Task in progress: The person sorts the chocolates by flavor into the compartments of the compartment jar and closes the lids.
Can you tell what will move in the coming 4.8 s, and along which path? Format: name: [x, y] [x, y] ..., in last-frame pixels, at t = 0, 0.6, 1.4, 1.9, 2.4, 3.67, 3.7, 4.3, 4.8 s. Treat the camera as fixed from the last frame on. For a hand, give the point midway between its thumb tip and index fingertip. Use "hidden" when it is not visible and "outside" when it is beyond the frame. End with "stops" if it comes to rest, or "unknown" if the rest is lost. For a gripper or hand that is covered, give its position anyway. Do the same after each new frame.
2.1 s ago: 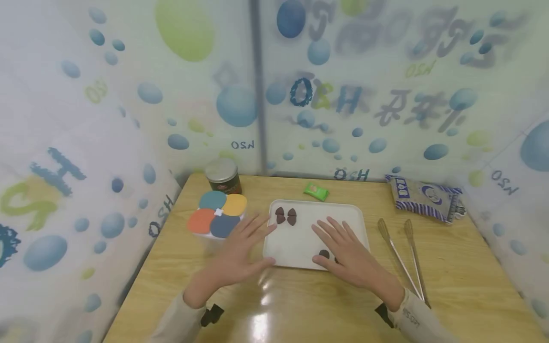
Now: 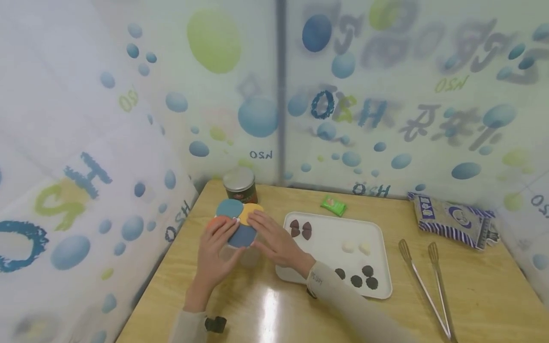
metal tongs: [431, 286] [431, 286] [431, 286] [431, 286] [431, 286] [431, 283] [431, 283] [411, 273] [394, 270]
left hand: [237, 236] [233, 229] [220, 220] stops
right hand: [244, 231] [244, 228] [245, 229] [262, 237] [343, 241] [428, 294] [429, 293] [410, 286] [394, 288]

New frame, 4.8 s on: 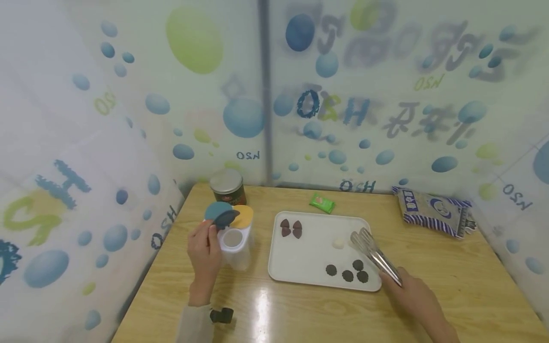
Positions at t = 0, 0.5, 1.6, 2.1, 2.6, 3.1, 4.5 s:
metal tongs: [383, 263] [382, 266] [378, 263] [378, 265] [370, 259] [343, 251] [265, 248]
white chocolate: [354, 243] [354, 243] [354, 243] [353, 242] [347, 234] [320, 228] hidden
right hand: [384, 280] [380, 280] [379, 277] [378, 279] [372, 274] [347, 270] [274, 266]

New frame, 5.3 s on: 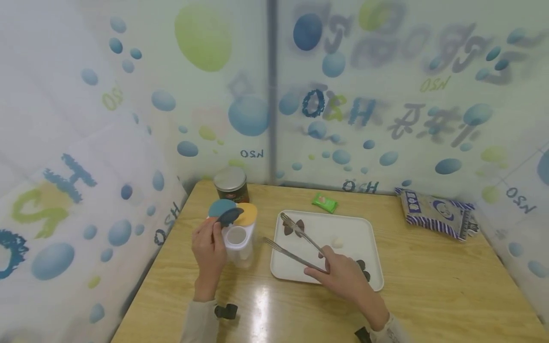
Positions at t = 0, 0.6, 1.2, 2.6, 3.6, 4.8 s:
metal tongs: [303, 250] [332, 254] [359, 257] [360, 259] [300, 245] [283, 244]
white chocolate: [337, 243] [337, 243] [337, 243] [339, 241] [272, 224] hidden
right hand: [307, 265] [335, 271] [360, 276] [361, 276] [305, 262] [288, 260]

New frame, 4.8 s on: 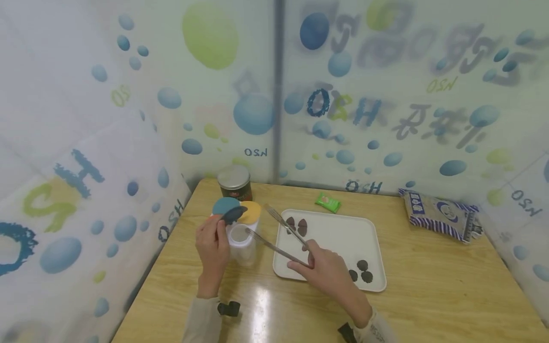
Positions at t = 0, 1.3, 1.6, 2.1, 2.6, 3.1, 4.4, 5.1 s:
metal tongs: [287, 242] [393, 256] [409, 265] [414, 273] [415, 276] stops
right hand: [291, 258] [394, 266] [409, 273] [414, 285] [411, 275] [325, 249] [246, 216] [247, 212]

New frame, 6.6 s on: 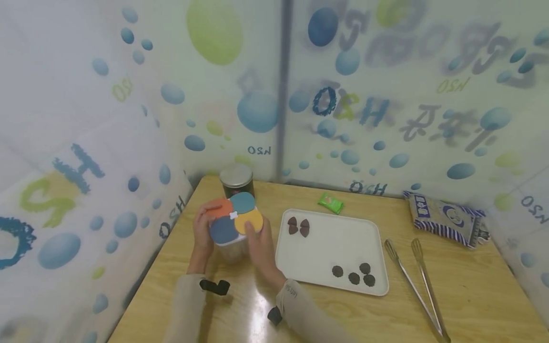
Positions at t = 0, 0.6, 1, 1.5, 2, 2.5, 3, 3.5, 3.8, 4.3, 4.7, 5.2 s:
left hand: [212, 211] [208, 218] [217, 219] [217, 216] [216, 218] [217, 218] [216, 218] [216, 218] [225, 222] [230, 217] [226, 216] [225, 216]
right hand: [248, 218] [256, 198] [251, 201] [257, 213] [255, 213] [242, 225] [241, 230] [242, 220] [242, 220] [244, 220] [245, 221] [286, 233]

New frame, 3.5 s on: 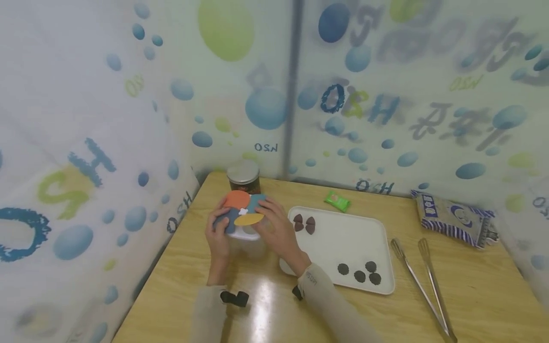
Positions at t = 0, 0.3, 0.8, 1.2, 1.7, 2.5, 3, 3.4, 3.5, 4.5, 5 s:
metal tongs: [428, 284] [428, 284] [428, 284] [428, 284] [428, 284] [428, 284] [426, 278] [429, 275] [430, 275] [410, 292] [405, 296]
left hand: [223, 213] [233, 218] [237, 213] [233, 212] stops
right hand: [250, 216] [249, 216] [251, 217] [252, 217] [292, 230] [412, 259] [423, 282] [427, 283] [428, 283] [414, 309] [406, 312]

